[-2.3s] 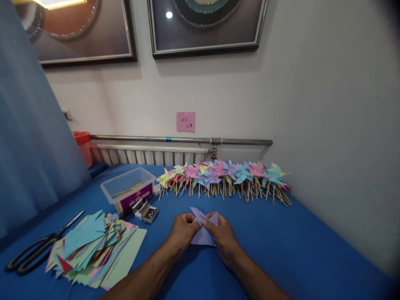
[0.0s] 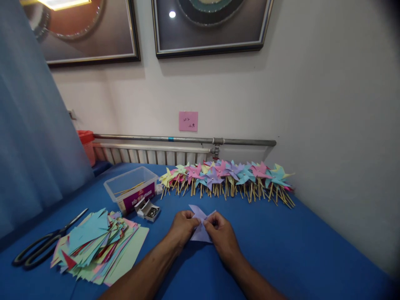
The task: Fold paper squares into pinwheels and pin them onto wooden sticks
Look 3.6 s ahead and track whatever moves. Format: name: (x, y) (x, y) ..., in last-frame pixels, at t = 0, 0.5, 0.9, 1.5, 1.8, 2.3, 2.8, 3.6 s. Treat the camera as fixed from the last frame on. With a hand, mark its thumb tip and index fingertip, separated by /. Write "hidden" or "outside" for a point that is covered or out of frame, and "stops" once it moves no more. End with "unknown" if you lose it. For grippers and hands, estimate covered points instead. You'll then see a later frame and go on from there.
purple paper pinwheel: (201, 224) (201, 225) (201, 226) (202, 223) (204, 225) (201, 223) (196, 215) (198, 216)
right hand: (204, 220)/(207, 225) (204, 220)/(207, 224) (205, 219)/(207, 225) (205, 216)/(209, 206) (205, 217)/(210, 204) (206, 217)/(209, 199) (201, 222)/(199, 225) (202, 221)/(205, 230)

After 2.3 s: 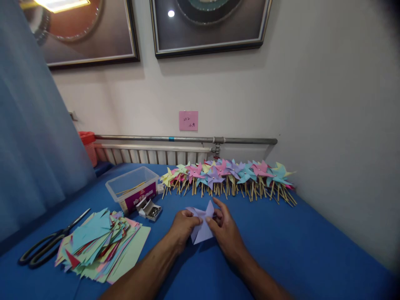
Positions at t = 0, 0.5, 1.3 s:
purple paper pinwheel: (202, 222) (197, 214) (200, 215)
right hand: (207, 216)/(211, 198) (203, 221)/(200, 224) (203, 220)/(206, 228)

